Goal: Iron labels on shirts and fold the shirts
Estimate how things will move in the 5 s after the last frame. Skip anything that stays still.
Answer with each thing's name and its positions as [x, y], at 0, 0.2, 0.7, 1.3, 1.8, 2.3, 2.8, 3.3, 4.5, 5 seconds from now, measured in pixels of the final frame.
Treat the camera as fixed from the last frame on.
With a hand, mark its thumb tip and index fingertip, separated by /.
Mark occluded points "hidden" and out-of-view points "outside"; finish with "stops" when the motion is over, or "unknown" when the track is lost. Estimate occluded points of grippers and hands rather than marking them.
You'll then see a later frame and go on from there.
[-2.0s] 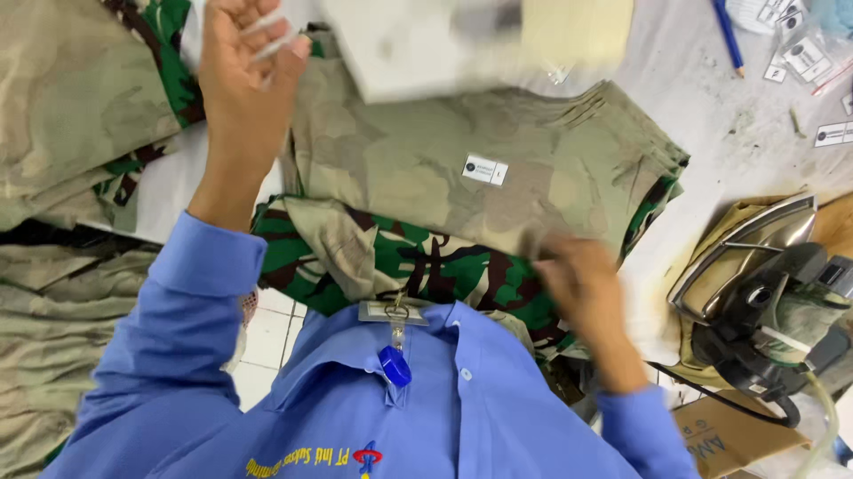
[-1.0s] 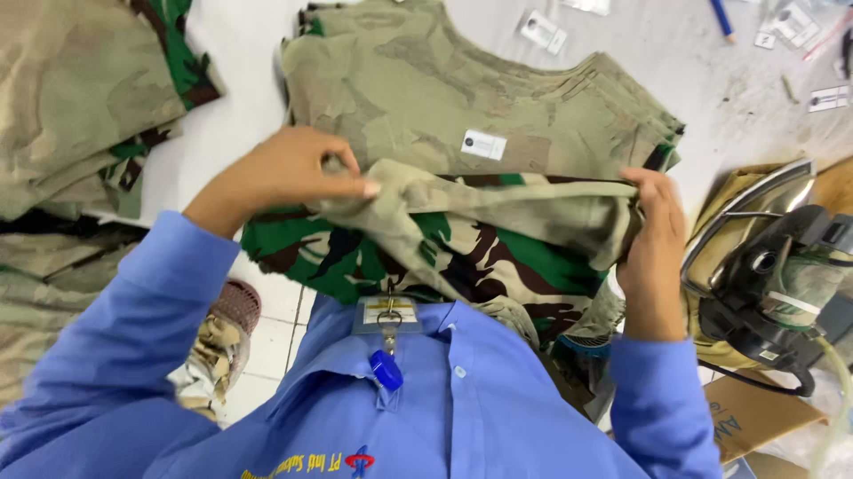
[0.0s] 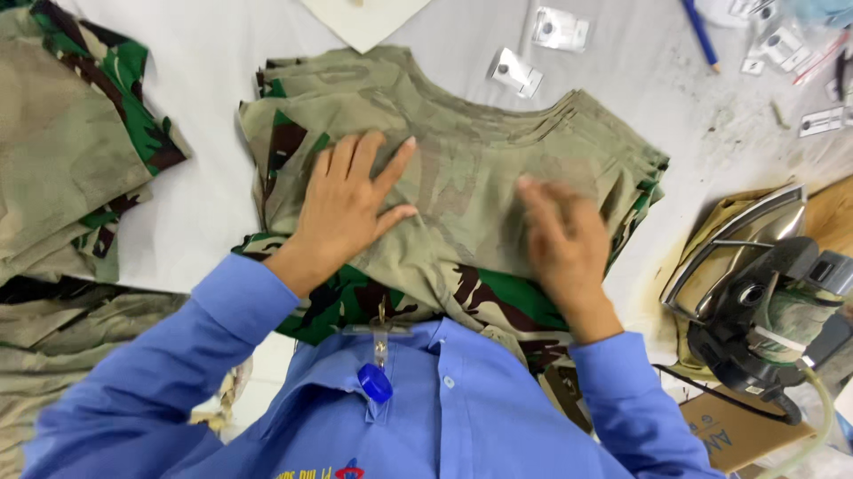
white cardboard neckline template: [363, 16] [363, 16] [363, 16] [423, 26] [464, 189] [457, 190] [451, 186] [448, 177] stops
white size label: [516, 73] [516, 73] [516, 73] [516, 73] [516, 73] [516, 73] [514, 78] [543, 192] [454, 192] [456, 195]
camouflage shirt panel: [460, 200] [453, 249] stops
left hand: [413, 199]/[412, 140] [407, 217]/[386, 122] [321, 244]/[314, 231] [272, 8]/outside [369, 139]/[359, 113] [430, 206]/[429, 163] [432, 214]/[430, 158] [434, 211]/[432, 164] [429, 209]/[425, 160] [424, 220]/[438, 183]
right hand: [557, 197]/[553, 172] [604, 188]/[641, 158] [540, 193]/[559, 157] [574, 206]/[595, 169] [558, 188]/[568, 205] [553, 193]/[564, 212] [522, 84]/[544, 80] [558, 199]/[557, 203] [482, 215]/[471, 192] [485, 217]/[471, 196]

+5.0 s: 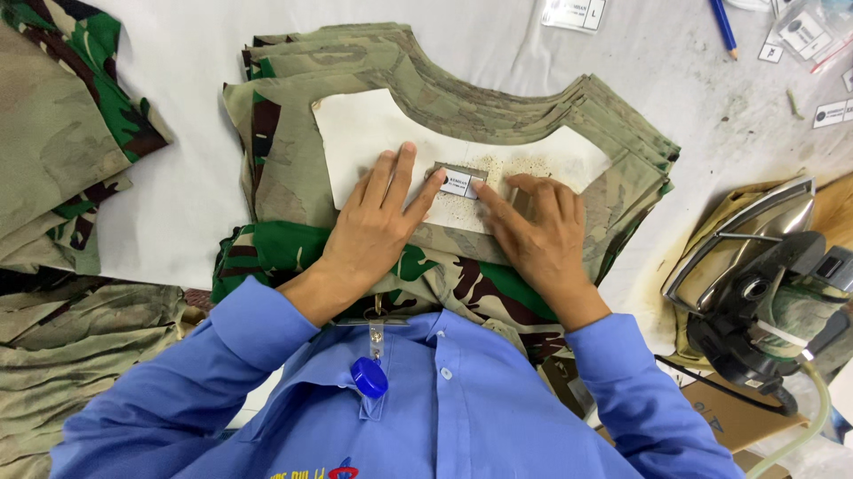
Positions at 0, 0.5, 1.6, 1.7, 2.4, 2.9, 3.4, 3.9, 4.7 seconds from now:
white cardboard neckline template: [460, 162] [460, 162] [460, 162] [460, 162] [467, 152] [515, 41] stops
steam iron: [757, 282] [757, 282] [538, 232] [577, 254] [753, 281] stops
camouflage shirt panel: hidden hidden hidden hidden [399, 269] [432, 265] [390, 222] [464, 193] [457, 244]
left hand: [425, 209]/[442, 171] [392, 201]/[437, 173] [366, 157]/[335, 108] [352, 137]/[314, 95] [286, 107]/[245, 144] [329, 274]/[334, 258] [328, 128]/[334, 132] [351, 108]/[341, 106] [411, 225]/[412, 125]
right hand: [490, 208]/[476, 186] [824, 268]/[835, 250] [509, 282]/[524, 227] [576, 287]/[583, 227] [476, 301]/[476, 305] [529, 276]/[526, 278] [459, 333]/[484, 292] [602, 179]/[618, 159] [585, 183]/[611, 146]

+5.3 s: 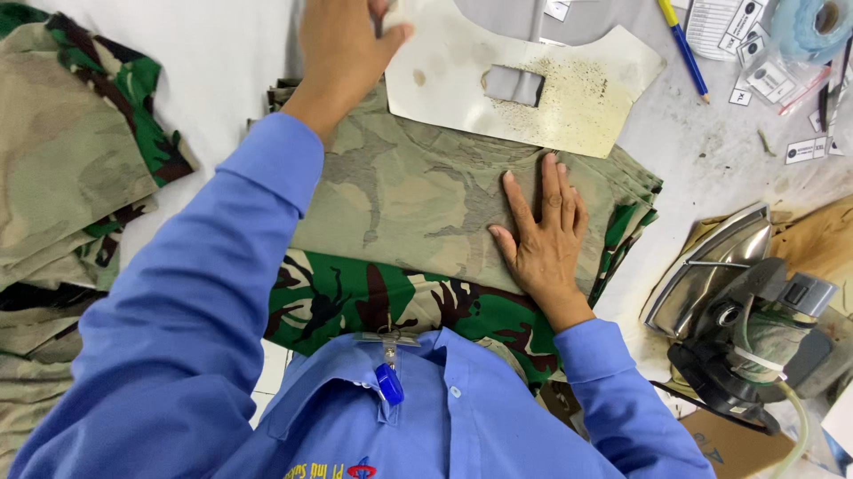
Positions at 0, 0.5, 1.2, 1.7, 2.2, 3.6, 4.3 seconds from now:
white cardboard neckline template: [517, 87] [469, 216] [463, 204] [459, 197] stops
white size label: [560, 63] [560, 63] [560, 63] [560, 63] [562, 58] [518, 205] [460, 211]
left hand: [410, 23]/[374, 4] [346, 181]/[332, 165] [447, 226]/[447, 176] [442, 225]/[441, 176] [443, 228]/[436, 172] [450, 231]/[441, 178] [434, 232]/[440, 191]
right hand: [492, 225]/[507, 177] [654, 240]/[610, 203] [557, 202]/[572, 206] [560, 217]/[560, 205] [573, 61]/[578, 37] [528, 211]/[531, 203] [505, 233]/[518, 212]

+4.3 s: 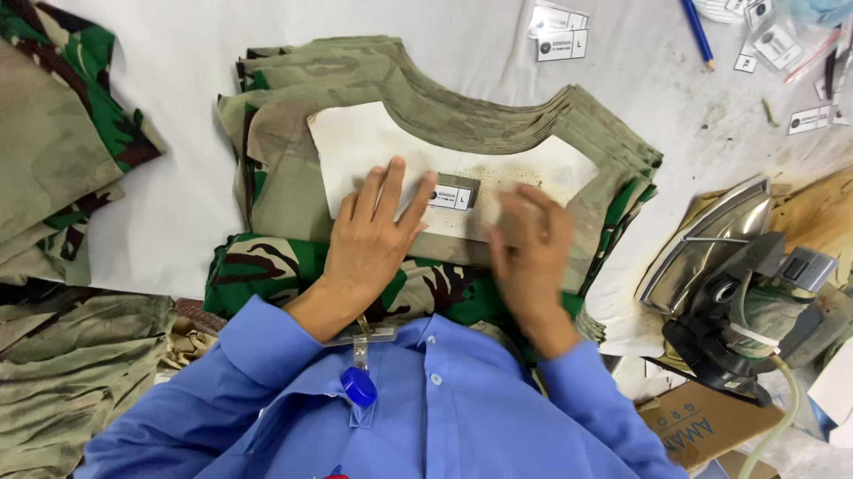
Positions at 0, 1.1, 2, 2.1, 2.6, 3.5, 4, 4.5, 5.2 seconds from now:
white cardboard neckline template: [453, 173] [453, 173] [453, 173] [453, 173] [452, 185] [293, 51] stops
steam iron: [733, 282] [573, 252] [558, 268] [650, 293] [762, 299] [748, 294] [557, 246] [573, 276] [741, 302]
left hand: [424, 220]/[429, 177] [420, 230]/[435, 183] [366, 169]/[325, 119] [360, 160]/[323, 114] [323, 142]/[311, 142] [429, 235]/[428, 190] [395, 244]/[382, 211] [311, 329]/[305, 324] [301, 296]/[294, 294]
right hand: [498, 219]/[511, 197] [573, 283]/[591, 222] [568, 293]/[581, 244] [677, 278]/[683, 252] [670, 249]/[716, 236] [813, 293]/[807, 288] [565, 283]/[596, 245] [588, 297]/[603, 261] [496, 335]/[502, 328]

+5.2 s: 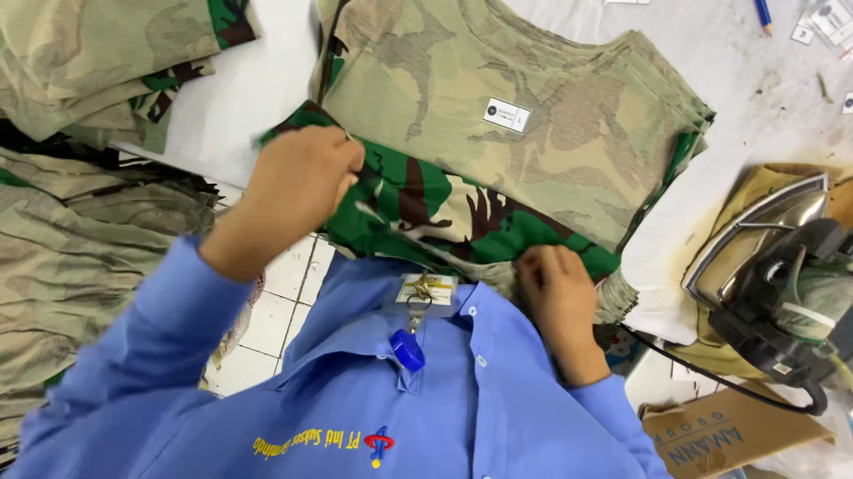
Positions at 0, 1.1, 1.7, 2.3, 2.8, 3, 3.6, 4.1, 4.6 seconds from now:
white cardboard neckline template: outside outside outside outside outside [516, 14] [512, 93] [506, 75] [506, 75]
white size label: outside outside outside outside outside outside outside outside [617, 26]
camouflage shirt panel: [440, 213] [448, 167] [515, 78] [504, 125] stops
left hand: [354, 178]/[349, 171] [353, 65]/[374, 63] outside [460, 118]/[449, 10] outside outside [441, 37]/[440, 14] [481, 119]/[491, 52] [475, 124]/[485, 55]
right hand: [530, 263]/[537, 255] [542, 214]/[543, 170] [665, 116]/[668, 104] [632, 114]/[666, 78] [612, 109]/[627, 84] [689, 131]/[662, 95] [607, 115]/[617, 138] outside [688, 23]/[692, 27]

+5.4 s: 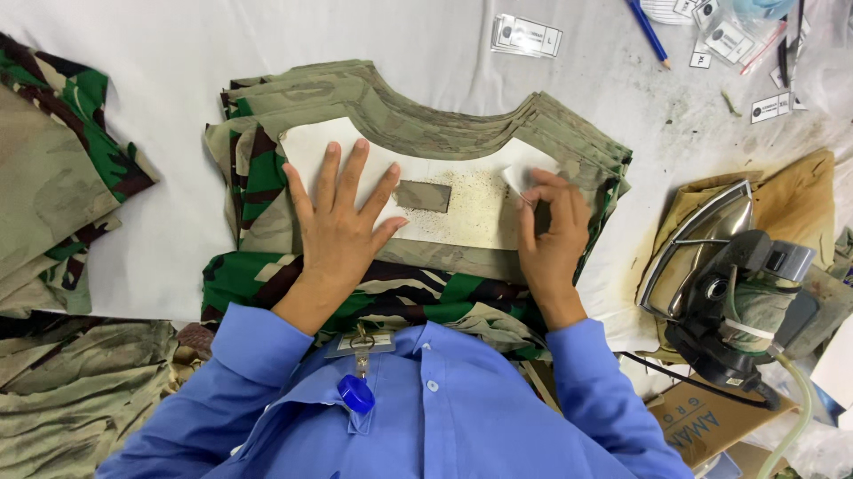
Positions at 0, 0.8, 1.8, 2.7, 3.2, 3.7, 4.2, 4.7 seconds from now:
white cardboard neckline template: [426, 192] [426, 192] [426, 192] [426, 192] [426, 192] [422, 211] [270, 12] [270, 12]
steam iron: [733, 282] [720, 283] [548, 251] [506, 243] [481, 243] [727, 285] [765, 329] [765, 329]
white size label: [517, 180] [426, 198] [424, 201] [415, 200] [421, 201] stops
camouflage shirt panel: hidden hidden hidden hidden hidden hidden [400, 296] [417, 317]
left hand: [407, 214]/[397, 168] [394, 223]/[402, 181] [379, 232]/[406, 185] [381, 232]/[409, 190] [344, 181]/[313, 135] [311, 144]/[311, 140] [224, 171]/[182, 117] [337, 322]/[324, 321]
right hand: [522, 194]/[527, 201] [785, 253]/[797, 282] [557, 270]/[580, 221] [493, 279]/[510, 234] [468, 277]/[494, 241] [773, 266]/[784, 280] [532, 266]/[545, 240] [533, 328]/[531, 317]

